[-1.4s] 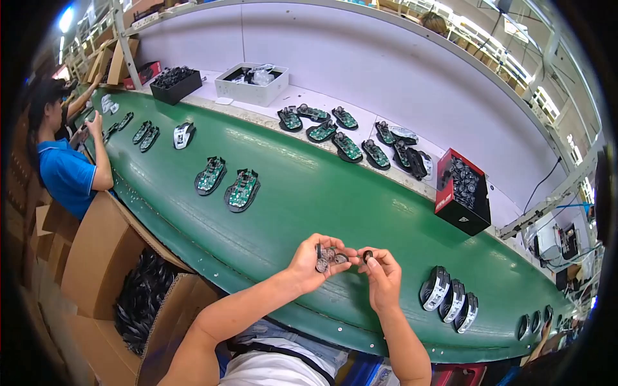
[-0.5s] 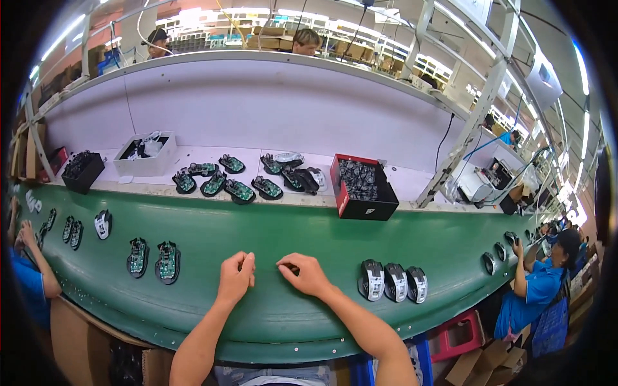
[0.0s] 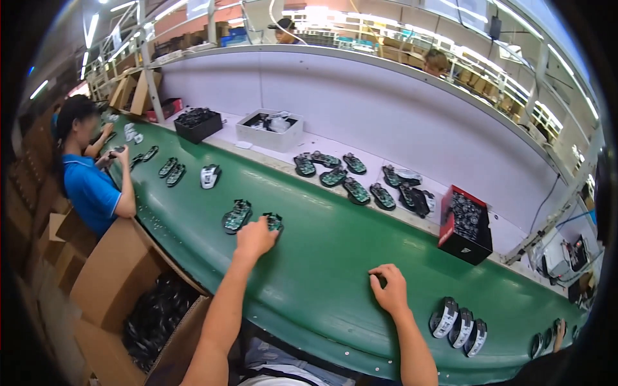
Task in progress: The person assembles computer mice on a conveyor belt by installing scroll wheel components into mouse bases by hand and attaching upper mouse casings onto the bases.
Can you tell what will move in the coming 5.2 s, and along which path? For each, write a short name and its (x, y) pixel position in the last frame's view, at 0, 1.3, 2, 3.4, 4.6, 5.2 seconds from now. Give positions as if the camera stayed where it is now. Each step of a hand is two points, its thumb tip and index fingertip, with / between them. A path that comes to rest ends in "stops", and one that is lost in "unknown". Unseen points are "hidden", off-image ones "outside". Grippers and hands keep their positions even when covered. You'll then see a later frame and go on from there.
mouse base with green circuit board: (271, 226) (338, 271) (361, 297) (385, 311) stops
mouse base with green circuit board: (237, 216) (313, 268) (334, 286) (356, 296) stops
black and silver upper mouse casing: (210, 176) (210, 176) (210, 176) (210, 176) (210, 176) (220, 192)
handful of scroll wheels: hidden hidden hidden hidden (328, 238) (330, 255)
left hand: (276, 232)/(261, 223) (322, 278)/(305, 270) (337, 308)/(326, 286) (339, 246)/(343, 254) (327, 234)/(333, 239) (336, 239)/(340, 245)
right hand: (373, 278)/(373, 273) (333, 285)/(335, 262) (353, 307)/(363, 286) (382, 219)/(384, 210) (216, 211)/(224, 193) (219, 206)/(219, 197)

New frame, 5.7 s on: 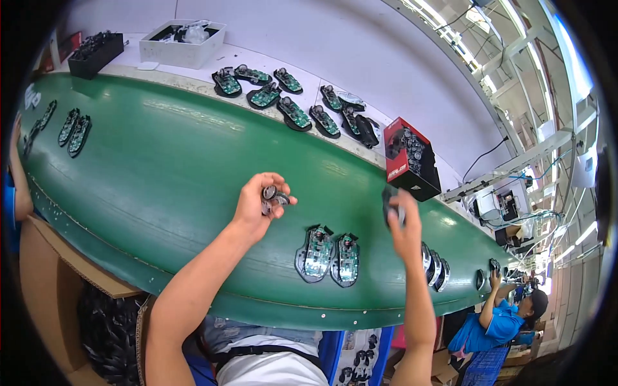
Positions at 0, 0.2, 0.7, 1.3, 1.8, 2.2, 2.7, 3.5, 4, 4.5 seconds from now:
mouse base with green circuit board: (345, 260) (345, 260) (345, 260) (345, 260) (345, 260) (345, 260) (345, 260) (362, 261) (349, 269) (352, 269)
mouse base with green circuit board: (314, 254) (314, 254) (314, 254) (314, 254) (314, 254) (314, 254) (314, 254) (314, 254) (323, 249) (326, 249)
black and silver upper mouse casing: (392, 207) (386, 233) (399, 235) stops
handful of scroll wheels: (273, 198) (285, 220) (282, 254) (298, 270) (302, 265) (304, 265) hidden hidden hidden hidden
black scroll wheel: hidden hidden hidden hidden (373, 246) (363, 245) (359, 245) (362, 243) (355, 252) (357, 252)
left hand: (269, 177)/(280, 181) (290, 202)/(297, 201) (295, 237)/(305, 232) (313, 251)/(307, 269) (321, 244)/(312, 263) (322, 248)/(314, 264) (321, 250)/(313, 265) (319, 263)/(324, 256) (322, 284)/(340, 271) (321, 284)/(340, 272)
right hand: (392, 214)/(393, 202) (384, 241)/(387, 227) (298, 266)/(302, 251) (325, 260)/(325, 238) (370, 252)/(374, 241) (361, 251)/(365, 237) (363, 254)/(364, 233) (363, 254)/(367, 240) (357, 259)/(362, 246) (359, 260)/(362, 247)

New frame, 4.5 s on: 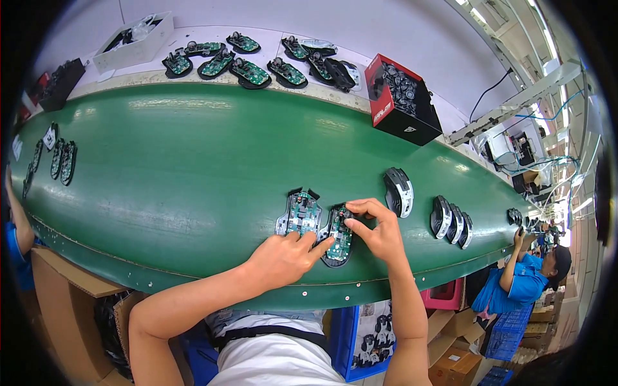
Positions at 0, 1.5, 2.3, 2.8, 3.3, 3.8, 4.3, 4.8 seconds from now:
mouse base with green circuit board: (338, 235) (351, 235) (351, 231) (358, 228) (359, 238) (361, 237) (388, 236) (388, 232)
mouse base with green circuit board: (301, 215) (308, 230) (314, 232) (317, 229) (311, 218) (300, 208) (294, 208) (294, 216)
black and silver upper mouse casing: (399, 192) (358, 230) (356, 227) (362, 224) (365, 232) (368, 231) (392, 232) (394, 229)
left hand: (305, 256)/(326, 240) (299, 263)/(314, 244) (304, 267)/(312, 250) (303, 262)/(308, 250) (296, 240)/(297, 230) (286, 225)/(286, 217) (284, 225)/(282, 219) (290, 223)/(281, 221)
right hand: (348, 223)/(350, 208) (354, 236)/(371, 210) (357, 227)/(359, 204) (360, 229)/(359, 207) (363, 210)/(360, 191) (373, 199)/(368, 189) (388, 210)/(387, 198) (322, 198)/(309, 183)

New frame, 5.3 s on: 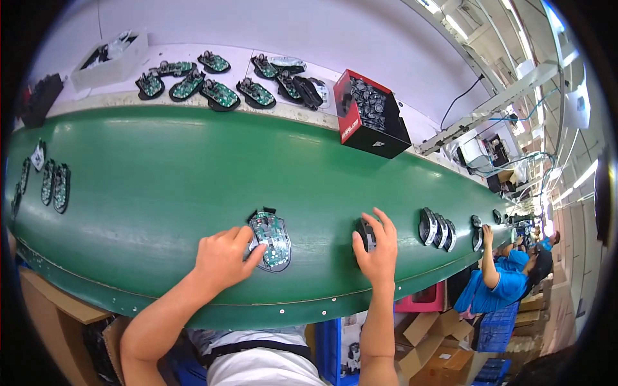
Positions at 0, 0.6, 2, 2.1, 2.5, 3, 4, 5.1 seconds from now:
mouse base with green circuit board: (363, 238) (364, 239) (389, 240) stops
mouse base with green circuit board: (269, 240) (272, 241) (284, 243) (284, 243) (284, 243) (285, 243) (287, 249) hidden
black and silver upper mouse casing: (367, 235) (368, 236) (392, 237) stops
black scroll wheel: hidden hidden (256, 225) (284, 217) (286, 221) (285, 221) (279, 226) hidden
left hand: (260, 246)/(245, 242) (257, 249)/(246, 248) (242, 216)/(258, 231) (244, 215)/(255, 231) (253, 228)/(255, 231) (264, 252)/(268, 243) (255, 252)/(271, 233) (237, 187)/(259, 189)
right hand: (362, 234)/(368, 215) (363, 237)/(367, 224) (264, 239)/(262, 225) (285, 222)/(283, 205) (290, 228)/(289, 213) (288, 224)/(285, 196) (287, 233)/(283, 212) (245, 246)/(232, 223)

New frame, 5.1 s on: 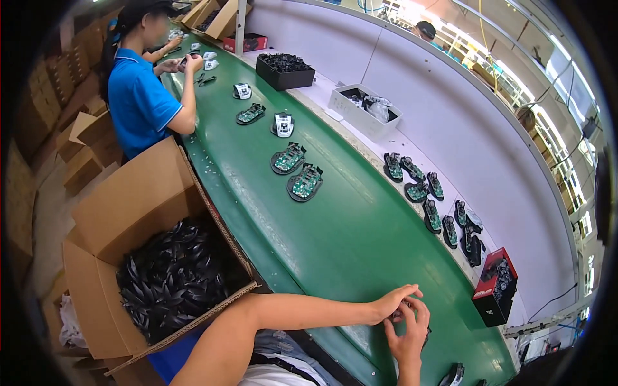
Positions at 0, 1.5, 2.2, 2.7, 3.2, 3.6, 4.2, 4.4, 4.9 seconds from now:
mouse base with green circuit board: (305, 182) (305, 182) (305, 182) (305, 182) (305, 182) (305, 182) (305, 182) (393, 328) (401, 334)
mouse base with green circuit board: (251, 114) (251, 114) (251, 114) (264, 128) (354, 213) (385, 258) (397, 282) stops
black and silver upper mouse casing: (282, 124) (282, 124) (282, 124) (295, 147) (360, 242) (380, 278) (423, 289) stops
handful of scroll wheels: (397, 315) (416, 334) hidden hidden (431, 326) hidden hidden hidden hidden
black scroll wheel: hidden hidden hidden hidden hidden (433, 322) (426, 320) (448, 317) (429, 326)
left hand: (414, 286)/(420, 296) (363, 251)/(358, 226) (297, 122)/(282, 108) (298, 142)/(286, 129) (348, 231)/(344, 205) (367, 268)/(366, 239) (441, 287)/(440, 270) (405, 326)/(417, 307) (388, 334)/(418, 311)
right hand: (389, 322)/(401, 304) (422, 318)/(418, 315) (401, 322)/(397, 318) (401, 323)/(397, 322) (424, 324)/(425, 316) (425, 329)/(428, 313) (426, 319)/(422, 311) (450, 319)/(449, 308) (424, 330)/(434, 318)

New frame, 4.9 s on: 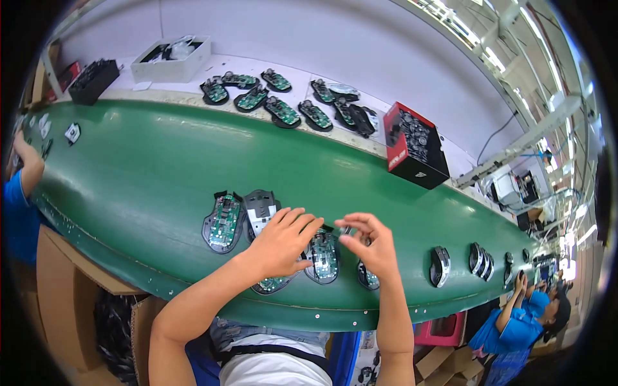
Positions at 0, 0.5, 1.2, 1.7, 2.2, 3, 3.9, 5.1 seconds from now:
mouse base with green circuit board: (322, 256) (324, 258) (327, 264) (329, 263) (332, 265) (339, 260) (343, 260) hidden
mouse base with green circuit board: (273, 280) (273, 280) (273, 280) (273, 280) (273, 280) (273, 280) (284, 276) (310, 277)
handful of scroll wheels: hidden (349, 247) hidden hidden hidden (366, 250) hidden hidden
black scroll wheel: (346, 231) (325, 237) (330, 236) (331, 242) (331, 242) (340, 241) hidden hidden
left hand: (308, 263)/(321, 221) (303, 259)/(311, 228) (322, 250)/(322, 232) (323, 270)/(324, 236) (327, 271)/(326, 233) (331, 269)/(330, 239) (291, 290)/(313, 236) (325, 288)/(319, 234)
right hand: (343, 238)/(347, 218) (326, 244)/(330, 231) (328, 245)/(328, 225) (335, 253)/(331, 233) (337, 253)/(334, 232) (354, 259)/(350, 231) (331, 260)/(329, 251) (334, 253)/(329, 228)

